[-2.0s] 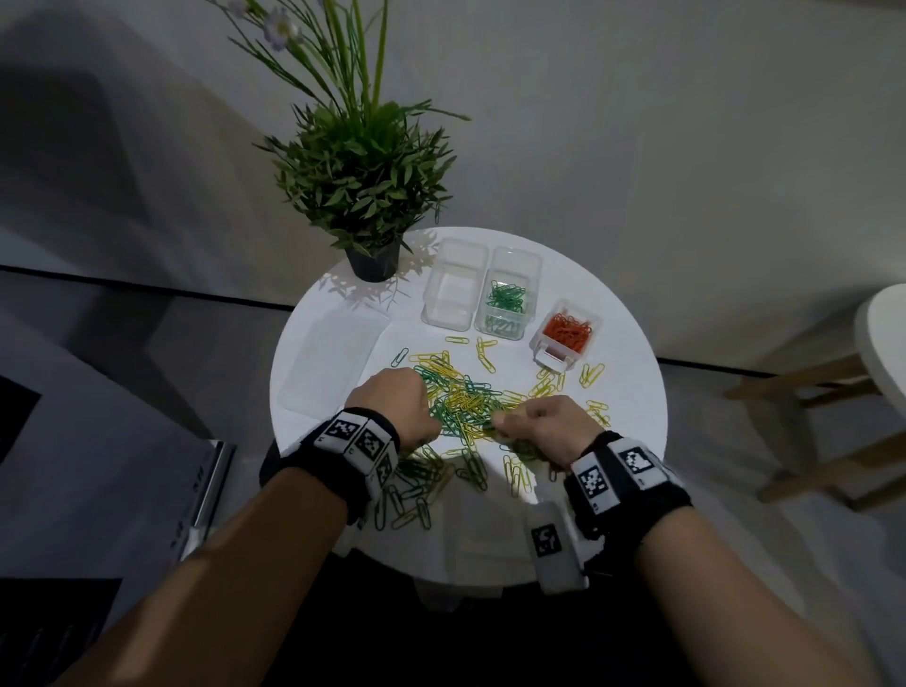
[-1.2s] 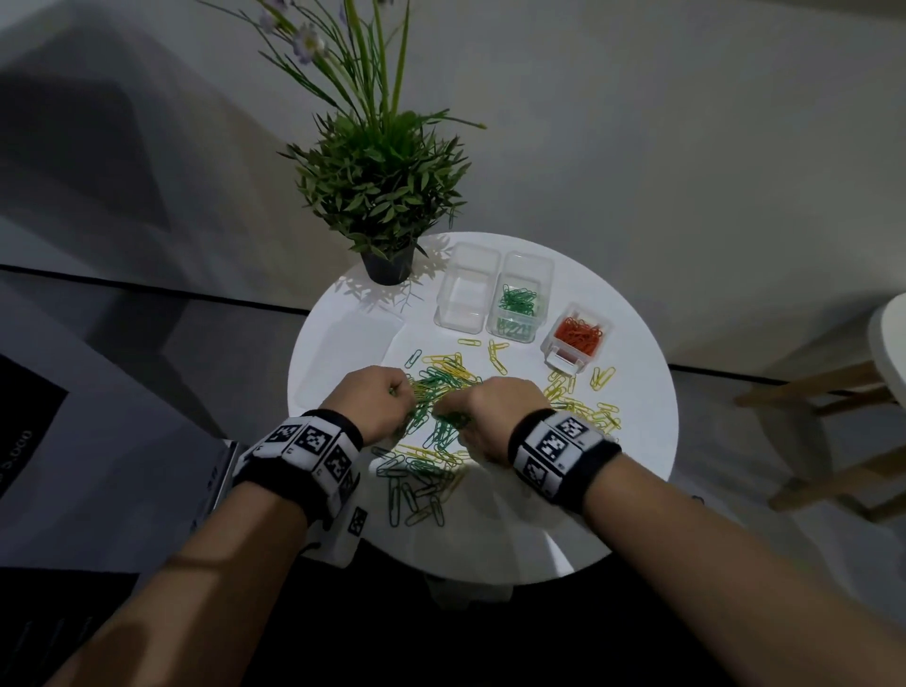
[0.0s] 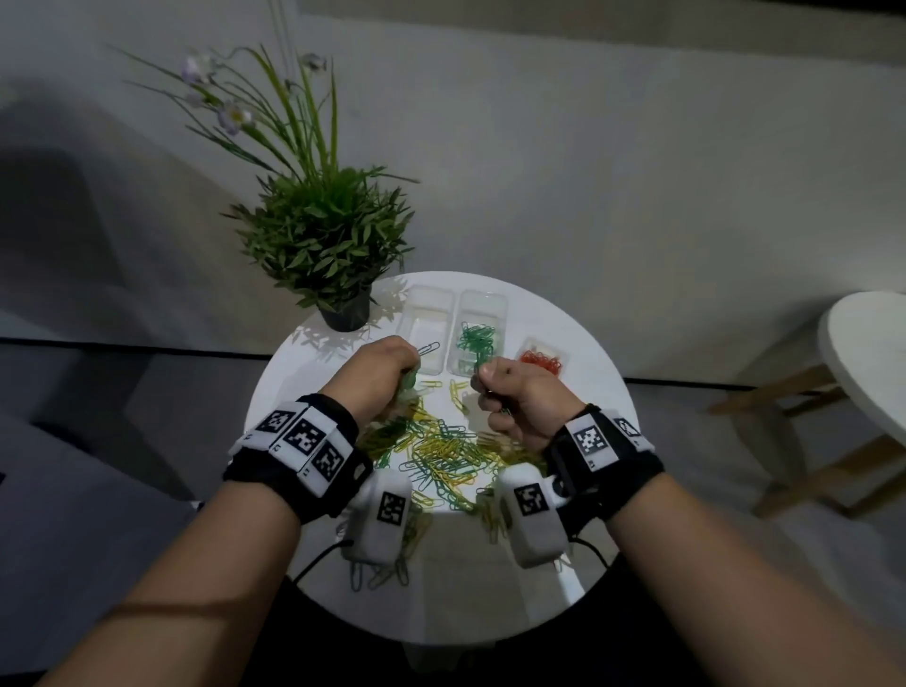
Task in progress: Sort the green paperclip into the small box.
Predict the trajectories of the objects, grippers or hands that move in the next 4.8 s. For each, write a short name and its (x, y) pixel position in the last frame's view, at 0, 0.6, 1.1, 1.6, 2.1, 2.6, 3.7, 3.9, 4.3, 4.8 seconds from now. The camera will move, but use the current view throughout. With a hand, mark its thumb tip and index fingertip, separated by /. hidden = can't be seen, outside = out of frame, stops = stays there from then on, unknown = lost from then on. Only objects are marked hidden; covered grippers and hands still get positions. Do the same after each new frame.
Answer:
bunch of green paperclips: (411, 374) (439, 338) (458, 315) hidden hidden hidden hidden hidden hidden hidden
bunch of green paperclips: (483, 385) (503, 302) hidden hidden hidden hidden hidden hidden hidden hidden
left hand: (411, 359)/(414, 367) (467, 307)/(472, 315) (447, 331)/(472, 303) (463, 318)/(483, 296) (453, 455)/(463, 449) (450, 430)/(471, 416) (380, 422)/(379, 428) (380, 413)/(374, 427) (394, 416)/(392, 420) (390, 416)/(393, 411)
right hand: (478, 372)/(489, 380) (500, 313)/(501, 316) (499, 311)/(500, 299) (573, 384)/(569, 373) (531, 505)/(552, 506) (547, 468)/(542, 474) (463, 423)/(453, 423) (464, 422)/(461, 423) (467, 391)/(475, 409) (479, 416)/(465, 424)

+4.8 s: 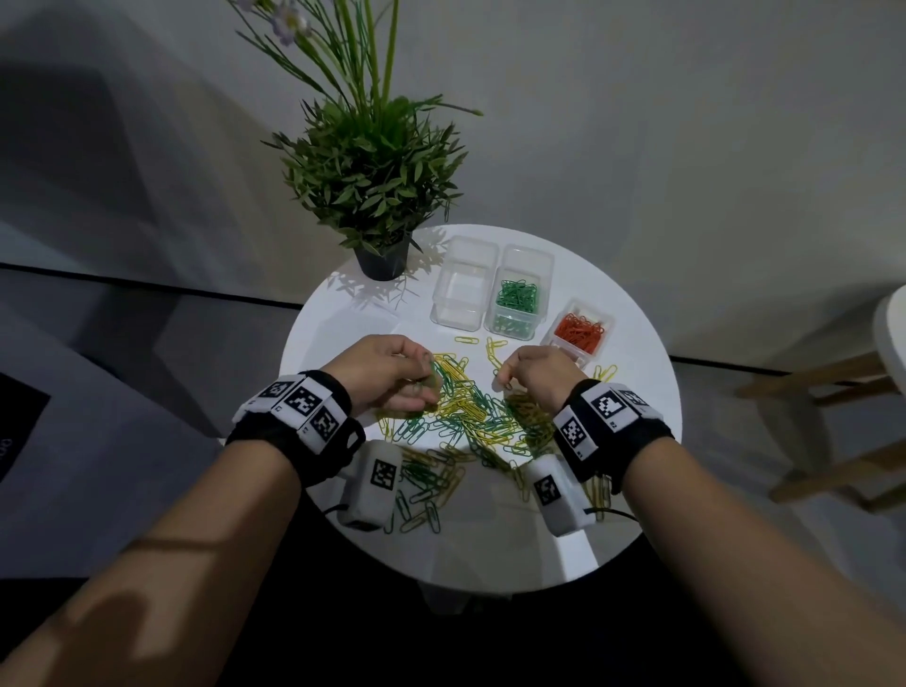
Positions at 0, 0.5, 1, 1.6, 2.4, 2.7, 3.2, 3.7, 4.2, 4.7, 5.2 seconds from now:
tangled green and yellow paperclips: hidden (441, 373) (474, 384) (492, 381) (491, 390) (498, 390) (503, 393) (515, 385) hidden hidden hidden
left hand: (427, 368)/(431, 363) (425, 359)/(429, 363) (465, 368)/(467, 369) (475, 370)/(489, 363) (488, 371)/(487, 378) (494, 381)/(486, 380) (505, 397)/(500, 395) (502, 378)/(502, 377) (415, 363)/(424, 370) (477, 402)/(478, 405) (472, 379)/(491, 378)
right hand: (517, 376)/(502, 383) (455, 367)/(446, 373) (480, 381)/(483, 393) (498, 396)/(519, 399) (491, 370)/(502, 394) (506, 383)/(504, 394) (512, 380)/(512, 398) (519, 371)/(520, 386) (561, 380)/(559, 390) (502, 410)/(499, 411) (536, 393)/(526, 402)

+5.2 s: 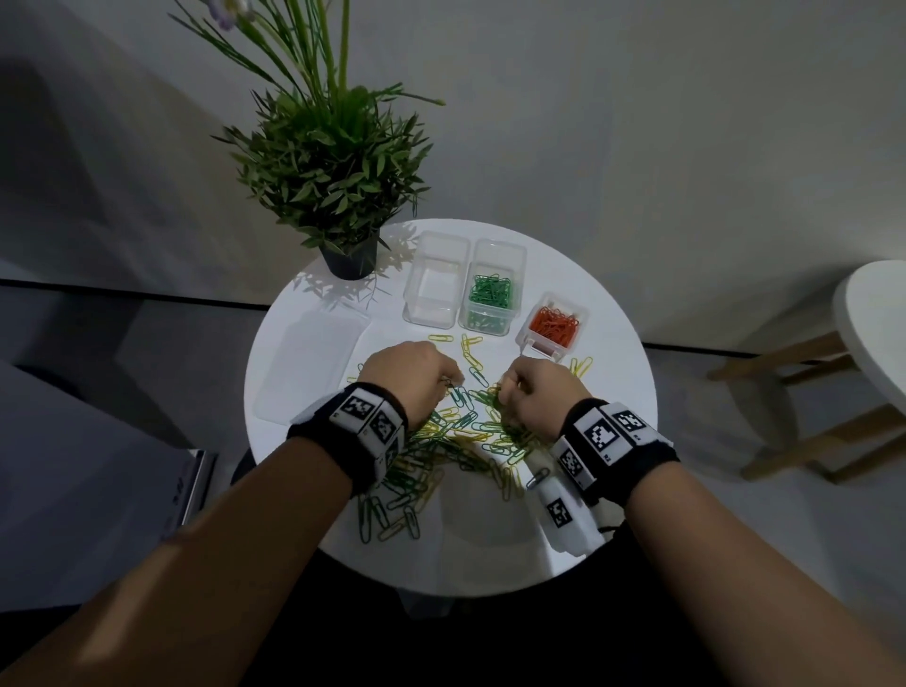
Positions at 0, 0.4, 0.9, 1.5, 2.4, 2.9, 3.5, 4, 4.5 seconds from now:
bunch of green paperclips: hidden hidden hidden hidden (520, 384) (513, 361) (510, 367) (507, 373) (507, 387)
left hand: (447, 378)/(467, 376) (466, 379)/(462, 383) (425, 343)/(409, 375) (417, 365)/(409, 373) (441, 392)/(432, 400) (455, 357)/(447, 365) (444, 367)/(440, 375) (448, 339)/(444, 346) (460, 359)/(463, 372)
right hand: (513, 389)/(503, 398) (518, 382)/(519, 391) (486, 392)/(480, 403) (484, 378)/(486, 395) (516, 356)/(514, 359) (487, 363)/(498, 369) (481, 382)/(486, 383) (505, 359)/(524, 361) (517, 384)/(511, 386)

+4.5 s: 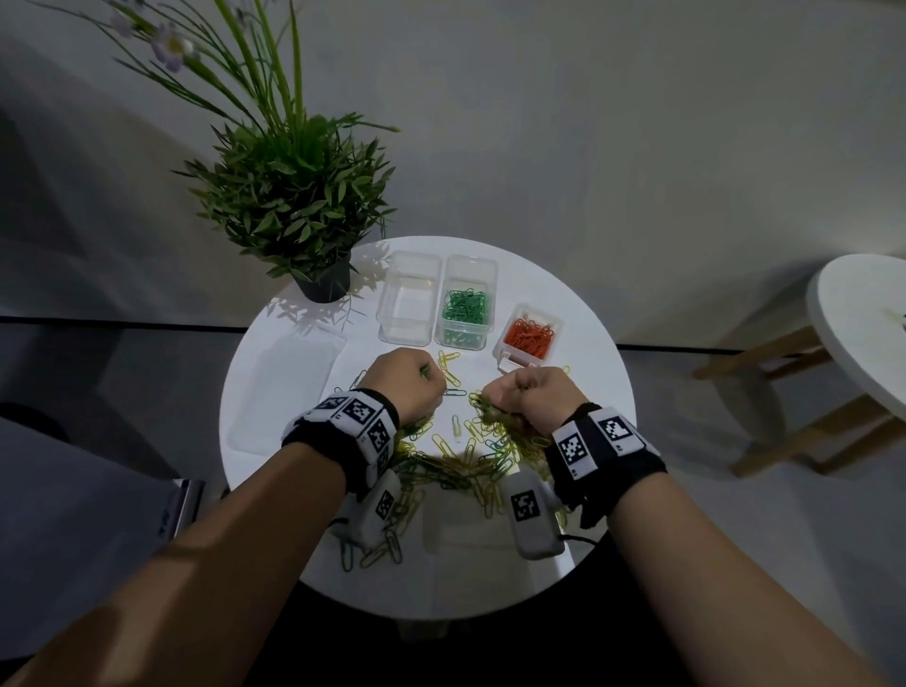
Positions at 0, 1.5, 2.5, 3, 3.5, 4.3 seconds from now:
bunch of green paperclips: (425, 371) (413, 336) hidden hidden hidden hidden
left hand: (436, 377)/(440, 390) (412, 317)/(442, 309) (448, 285)/(457, 263) (455, 457)/(444, 446) (469, 439)/(463, 442) (483, 426)/(487, 439)
right hand: (494, 400)/(487, 401) (487, 352)/(494, 359) (508, 269)/(501, 265) (537, 441)/(517, 442) (506, 446)/(492, 453) (569, 444)/(557, 434)

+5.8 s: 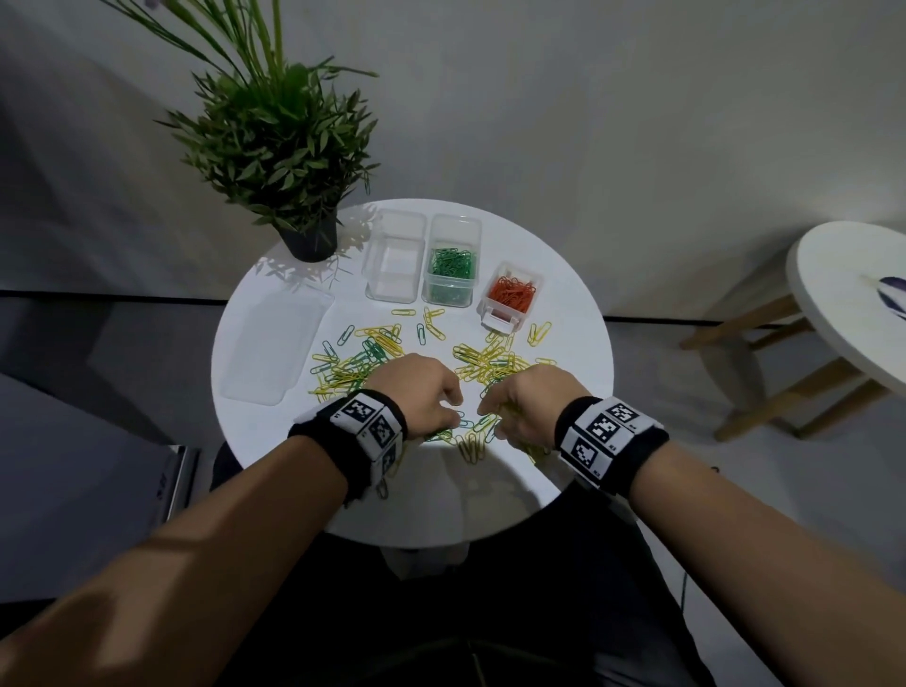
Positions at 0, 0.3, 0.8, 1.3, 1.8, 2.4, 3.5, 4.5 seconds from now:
bunch of green paperclips: hidden hidden (484, 392) (544, 367) hidden hidden hidden (537, 358)
left hand: (464, 411)/(462, 394) (456, 389)/(458, 396) (439, 352)/(436, 368) (452, 377)/(450, 392) (449, 398)/(446, 393) (439, 366)/(438, 369) (508, 373)/(519, 365) (481, 375)/(473, 379)
right hand: (493, 426)/(476, 404) (493, 417)/(478, 410) (492, 394)/(493, 399) (531, 346)/(536, 363) (490, 389)/(482, 376) (516, 350)/(517, 351) (555, 363)/(549, 370) (548, 361)/(550, 361)

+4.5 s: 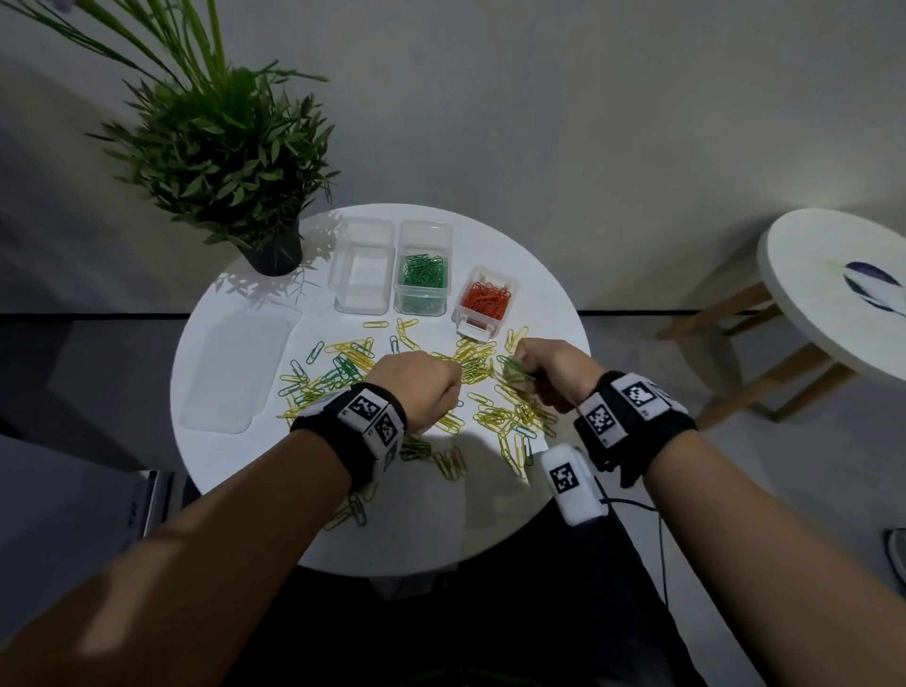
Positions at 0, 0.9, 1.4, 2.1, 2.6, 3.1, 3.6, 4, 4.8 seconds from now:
bunch of green paperclips: (515, 367) (550, 396) hidden hidden hidden hidden (572, 415) hidden hidden
left hand: (458, 387)/(451, 392) (445, 387)/(441, 389) (447, 390)/(440, 393) (441, 391)/(431, 399) (447, 404)/(445, 399) (452, 397)/(446, 396) (453, 362)/(441, 372) (409, 260)/(420, 262) (429, 272)/(447, 244)
right hand: (527, 369)/(528, 370) (520, 359)/(543, 393) (530, 448)/(546, 445) (546, 438)/(539, 437) (535, 460)/(537, 453) (571, 391)/(582, 409) (543, 365)/(561, 407) (534, 426)/(525, 428) (532, 407)/(524, 411)

